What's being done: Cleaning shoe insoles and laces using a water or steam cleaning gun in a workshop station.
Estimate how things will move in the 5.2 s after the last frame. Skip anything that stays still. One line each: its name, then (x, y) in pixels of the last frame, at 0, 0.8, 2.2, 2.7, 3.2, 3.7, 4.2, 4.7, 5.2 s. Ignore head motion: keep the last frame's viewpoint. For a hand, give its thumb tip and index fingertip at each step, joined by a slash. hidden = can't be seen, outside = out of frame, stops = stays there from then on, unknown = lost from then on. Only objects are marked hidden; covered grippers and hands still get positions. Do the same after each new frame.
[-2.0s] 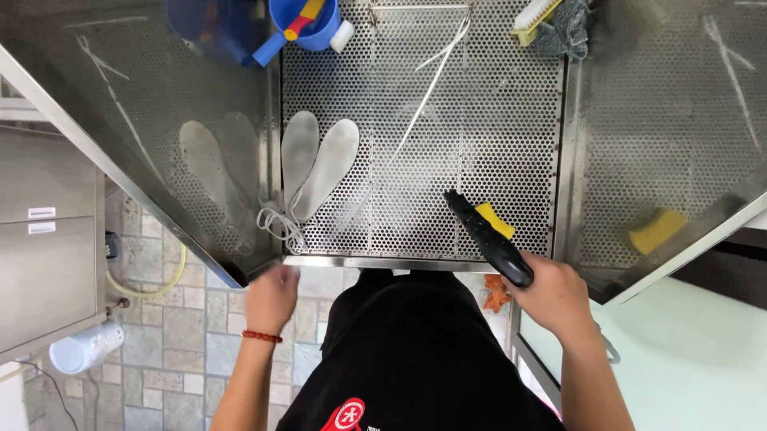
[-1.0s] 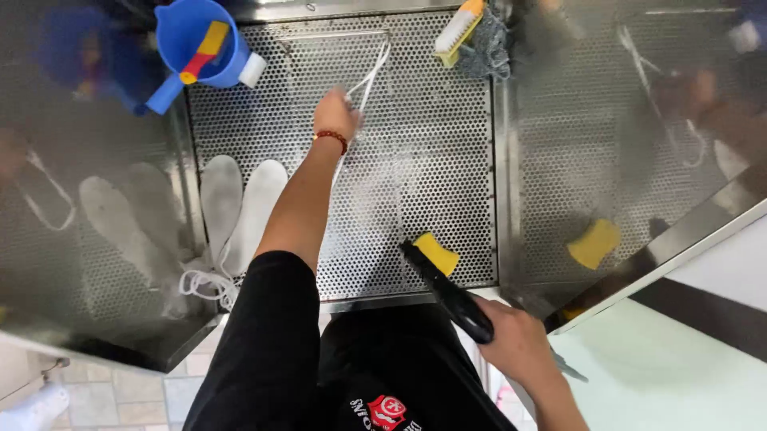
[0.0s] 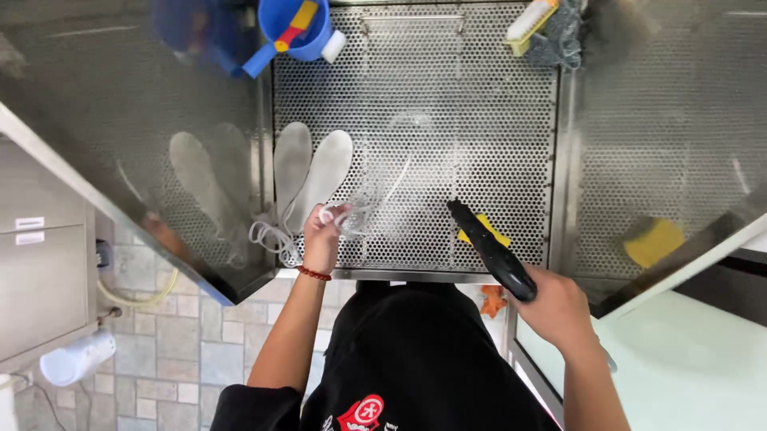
black spray gun: (496, 255) (459, 277) (468, 283) (460, 289) (449, 287) (434, 272) (433, 276) (427, 271) (406, 269)
white shoelaces: (357, 215) (343, 226) (386, 212) (386, 212) (386, 212) (386, 212) (386, 212) (375, 210) (349, 198)
left hand: (338, 220)/(334, 218) (326, 224)/(318, 224) (387, 219)/(393, 182) (394, 220)/(396, 172) (396, 227)/(400, 171) (394, 228)/(399, 172) (393, 229)/(398, 174) (374, 229)/(381, 222) (376, 231)/(385, 221)
right hand: (508, 292)/(515, 269) (489, 309)/(475, 279) (485, 308)/(485, 284) (482, 316)/(484, 286) (477, 297)/(471, 274) (459, 277)/(458, 276) (458, 283)/(457, 275) (455, 282)/(454, 277) (429, 272)/(429, 259)

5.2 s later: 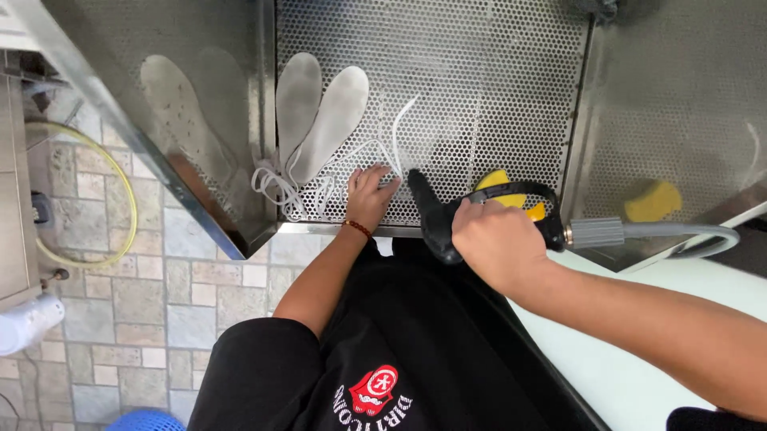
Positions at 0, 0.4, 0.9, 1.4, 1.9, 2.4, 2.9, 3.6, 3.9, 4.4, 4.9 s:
black spray gun: (449, 224) (449, 200) (437, 220) (434, 209) (453, 190) (483, 197) (493, 206) (489, 225) (513, 243) (520, 235) (507, 229)
white insole: (332, 122) (332, 122) (332, 122) (332, 122) (332, 122) (332, 122) (332, 122) (323, 124) (367, 107) (426, 94) (426, 94)
white shoelaces: (374, 158) (374, 158) (374, 158) (374, 158) (374, 158) (349, 185) (266, 195) (273, 199) (273, 199) (308, 190) (304, 191)
left hand: (388, 192)/(398, 182) (389, 193)/(398, 184) (390, 195)/(396, 188) (388, 198)/(393, 192) (390, 195)/(399, 185) (349, 204)/(351, 190) (304, 175)/(291, 170) (322, 163)/(306, 133) (376, 147)/(358, 117) (389, 180)/(377, 158) (297, 192)/(292, 193)
right hand: (476, 227)/(476, 213) (481, 204)/(482, 204) (467, 223)/(464, 209) (465, 220)/(461, 203) (480, 199)/(484, 196) (510, 235)/(505, 207) (508, 245)/(515, 221) (508, 259)/(508, 243) (523, 279)/(525, 256) (525, 272)/(531, 258) (514, 266)/(518, 244)

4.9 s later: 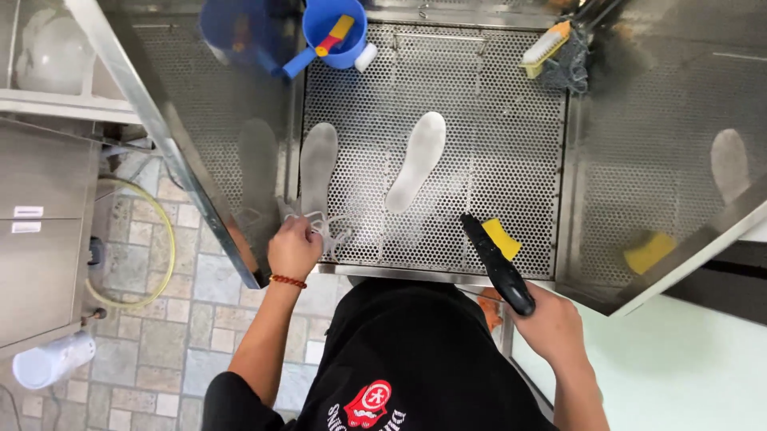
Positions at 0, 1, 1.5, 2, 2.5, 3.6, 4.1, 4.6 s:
black spray gun: (501, 269) (507, 292) (507, 289) (492, 276) (466, 204) (454, 181) (445, 165) (437, 192)
grey insole: (316, 169) (331, 155) (354, 105) (350, 115) stops
left hand: (315, 230)/(310, 232) (343, 160)/(313, 146) (343, 84)/(339, 77) (423, 208)/(422, 188) (422, 207)/(422, 181) (429, 217)/(420, 184) stops
right hand: (508, 304)/(513, 284) (516, 327)/(519, 305) (516, 323)/(519, 296) (514, 317)/(518, 280) (484, 211)/(490, 210) (472, 192)/(477, 190) (461, 176)/(466, 172) (452, 199)/(457, 198)

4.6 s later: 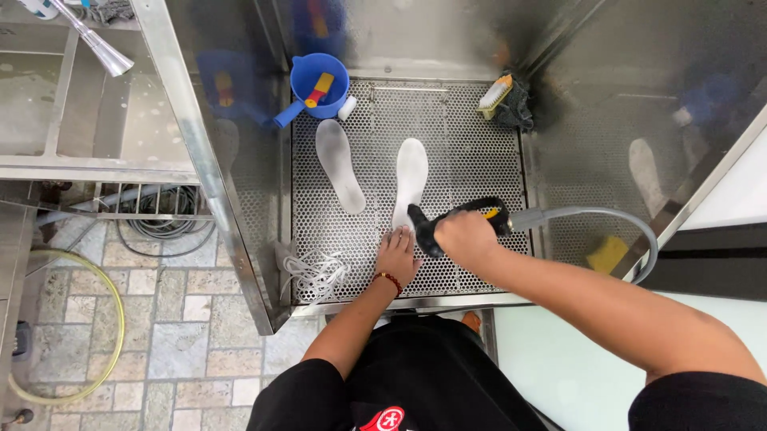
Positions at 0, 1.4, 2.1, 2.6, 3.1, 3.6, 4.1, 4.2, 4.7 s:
black spray gun: (436, 231) (475, 243) (461, 241) (447, 231) (469, 252) (451, 220) (464, 213) (460, 223) (491, 267)
left hand: (420, 260)/(409, 230) (415, 266)/(409, 231) (415, 268)/(411, 231) (418, 272)/(411, 232) (406, 262)/(406, 232) (415, 271)/(410, 236) (417, 270)/(412, 237) (416, 270)/(413, 236) (396, 174)/(402, 156)
right hand: (450, 236)/(454, 235) (490, 257)/(490, 248) (480, 256)/(479, 250) (464, 251)/(464, 241) (483, 274)/(486, 263) (467, 237)/(466, 229) (480, 231)/(481, 223) (482, 237)/(482, 232) (510, 302)/(510, 272)

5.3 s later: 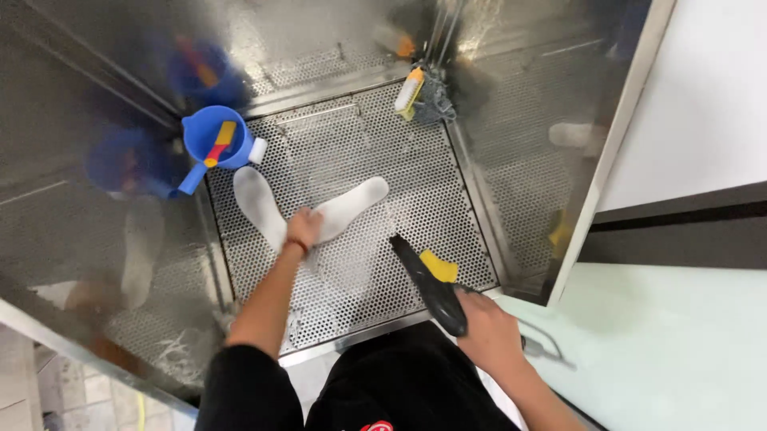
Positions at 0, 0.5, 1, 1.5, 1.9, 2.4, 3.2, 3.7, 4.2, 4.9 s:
black spray gun: (437, 295) (400, 289) (378, 278) (375, 273) (371, 277) (367, 263) (363, 270) (357, 274) (363, 258) (412, 279)
white insole: (348, 208) (342, 222) (339, 227) (331, 229) stops
left hand: (318, 211)/(310, 213) (349, 269)/(346, 250) (352, 275)/(358, 258) (353, 274)/(358, 260) (351, 275)/(357, 259) (351, 279)/(356, 259) (363, 284)/(350, 256) (366, 292)/(349, 259) (361, 289)/(352, 263) (364, 296)/(356, 260)
right hand: (460, 323)/(454, 290) (421, 298)/(419, 290) (401, 284)/(401, 279) (397, 281)/(399, 277) (391, 276)/(393, 272) (386, 265)/(390, 262) (383, 272)/(385, 269) (375, 276)/(378, 273) (383, 265)/(385, 264) (431, 321)/(432, 306)

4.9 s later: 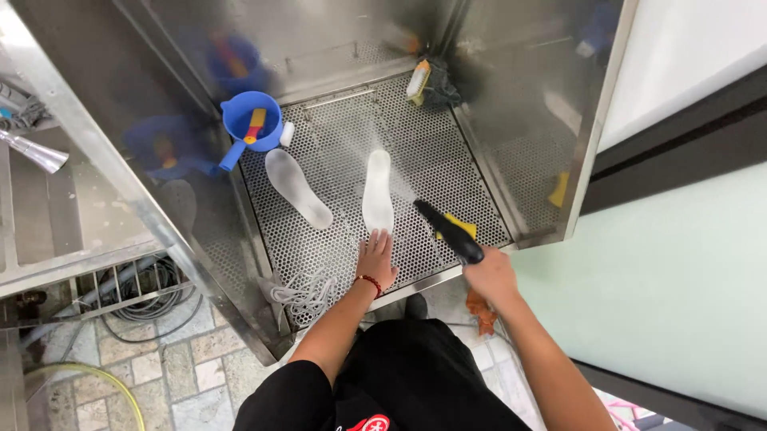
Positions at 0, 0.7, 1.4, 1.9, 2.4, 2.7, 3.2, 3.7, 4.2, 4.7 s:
black spray gun: (453, 235) (457, 224) (445, 189) (459, 225) (468, 235) (462, 238) (442, 232) (422, 189) (438, 201) (464, 254)
right hand: (471, 269)/(470, 259) (466, 251)/(466, 252) (458, 217)/(458, 214) (480, 241)/(481, 241) (493, 258)/(491, 252) (490, 251)/(491, 249) (467, 250)/(467, 250) (442, 207)/(443, 204) (459, 214)/(460, 213) (494, 275)/(487, 265)

